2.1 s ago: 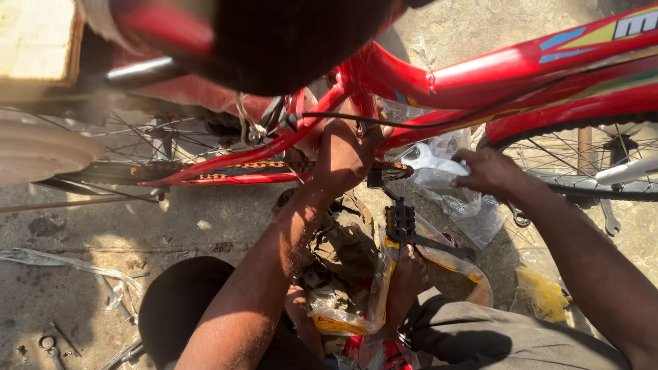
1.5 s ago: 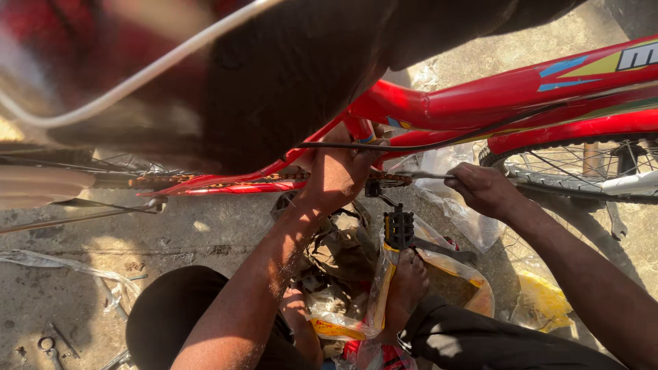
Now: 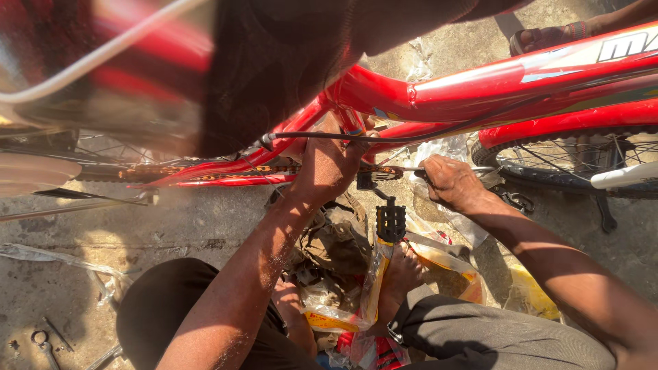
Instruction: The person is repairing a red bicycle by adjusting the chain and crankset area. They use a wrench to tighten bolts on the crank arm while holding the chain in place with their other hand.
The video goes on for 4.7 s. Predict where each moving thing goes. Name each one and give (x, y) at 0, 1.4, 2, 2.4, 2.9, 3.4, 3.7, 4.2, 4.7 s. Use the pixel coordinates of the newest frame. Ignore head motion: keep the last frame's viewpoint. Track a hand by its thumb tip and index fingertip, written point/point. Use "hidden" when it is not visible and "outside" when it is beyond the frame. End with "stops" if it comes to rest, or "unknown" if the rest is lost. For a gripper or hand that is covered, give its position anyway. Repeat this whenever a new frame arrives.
large silver open-ended wrench: (437, 170) (440, 147) (441, 172) (443, 176) (425, 171) (411, 173) (445, 162) (413, 174) (402, 180)
left hand: (371, 134)/(367, 138) (363, 138)/(363, 141) (368, 126)/(361, 117) (369, 130)/(362, 125) (375, 132)/(368, 138) (374, 130)/(369, 140) (377, 132)/(366, 122) (378, 135)/(366, 131) (378, 135)/(368, 143)
right hand: (426, 175)/(424, 170) (427, 172)/(433, 167) (441, 182)/(437, 165) (449, 188)/(433, 170) (423, 180)/(406, 163) (409, 180)/(402, 173) (416, 171)/(406, 168) (408, 177)/(406, 175) (391, 182)/(397, 183)

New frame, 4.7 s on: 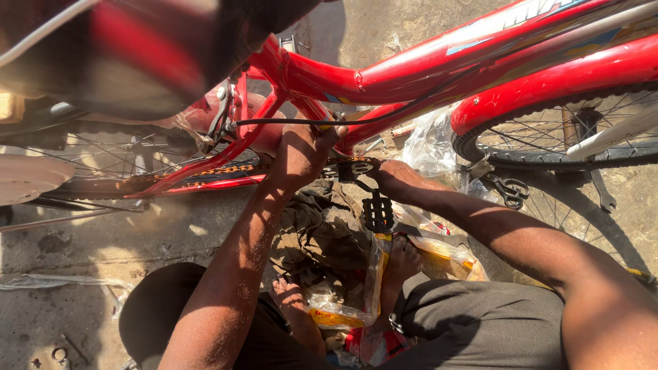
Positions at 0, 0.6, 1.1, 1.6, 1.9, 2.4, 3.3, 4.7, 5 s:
large silver open-ended wrench: (386, 175) (435, 143) (392, 172) (402, 158) (420, 151) (440, 142) (416, 161) (441, 136) (448, 154)
left hand: (344, 128)/(338, 138) (344, 128)/(336, 126) (341, 131)/(334, 132) (346, 129)/(325, 109) (349, 114)/(328, 100) (347, 132)/(333, 116) (340, 123)/(329, 126) (343, 122)/(331, 121) (345, 124)/(330, 117)
right hand: (376, 178)/(381, 179) (405, 154)/(404, 157) (390, 179)/(387, 174) (393, 165)/(400, 169) (406, 162)/(396, 156) (402, 160)/(397, 157) (400, 167)/(395, 157) (419, 147)/(416, 149) (430, 168)/(437, 153)

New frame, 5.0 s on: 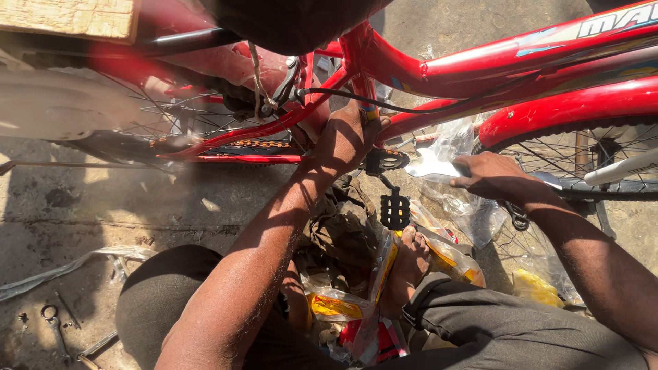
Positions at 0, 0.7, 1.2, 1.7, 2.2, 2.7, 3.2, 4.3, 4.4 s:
large silver open-ended wrench: (468, 172) (468, 159) (444, 165) (457, 147) (417, 118) (466, 162) (446, 158) (420, 174) (418, 174)
left hand: (385, 120)/(369, 111) (384, 122)/(371, 111) (385, 121)/(371, 109) (386, 116)/(372, 112) (388, 122)/(384, 115) (381, 120)/(371, 119) (380, 118)/(368, 118) (390, 118)/(381, 129) (388, 120)/(375, 132)
right hand: (449, 182)/(456, 169) (463, 165)/(457, 162) (425, 168)/(421, 164) (434, 159)/(433, 156) (389, 147)/(391, 139) (450, 178)/(453, 161) (459, 162)/(456, 157) (418, 181)/(405, 169) (411, 181)/(408, 179)

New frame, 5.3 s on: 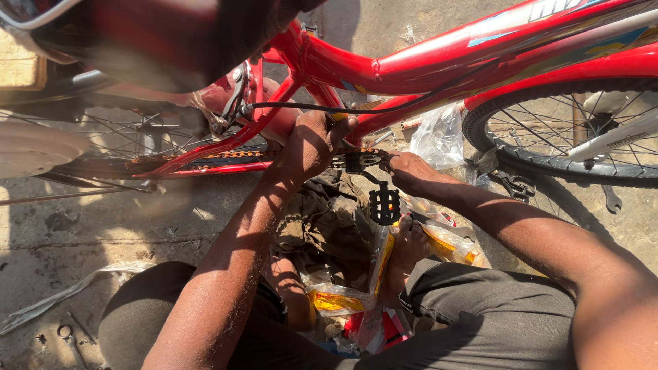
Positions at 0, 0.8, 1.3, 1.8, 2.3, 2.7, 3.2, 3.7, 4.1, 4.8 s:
large silver open-ended wrench: (399, 166) (407, 169) (392, 172) (408, 161) (404, 158) (407, 159) (395, 168) (401, 160) (422, 151) (407, 159)
right hand: (398, 176)/(395, 170) (402, 173)/(395, 168) (389, 174)/(387, 174) (404, 164)/(402, 160) (404, 163)/(398, 159) (409, 170)/(390, 154) (394, 180)/(388, 177) (405, 174)/(394, 159) (412, 158)/(402, 155) (408, 175)/(395, 158)

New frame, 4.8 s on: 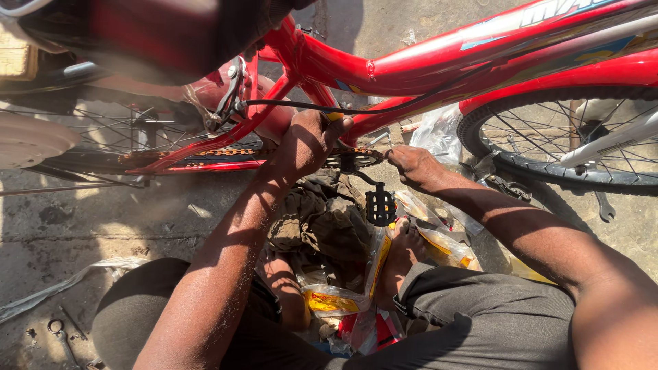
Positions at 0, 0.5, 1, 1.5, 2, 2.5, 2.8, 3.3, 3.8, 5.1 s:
large silver open-ended wrench: (403, 160) (391, 168) (387, 169) (402, 161) (385, 165) (432, 144) (398, 162) (388, 161) (398, 157) (386, 167)
right hand: (404, 176)/(391, 158) (374, 170)/(368, 166) (371, 167)/(366, 166) (401, 171)/(395, 163) (372, 170)/(374, 168) (397, 164)/(394, 158) (387, 161)/(394, 167) (384, 165)/(388, 167) (393, 165)/(390, 162) (384, 173)/(383, 172)

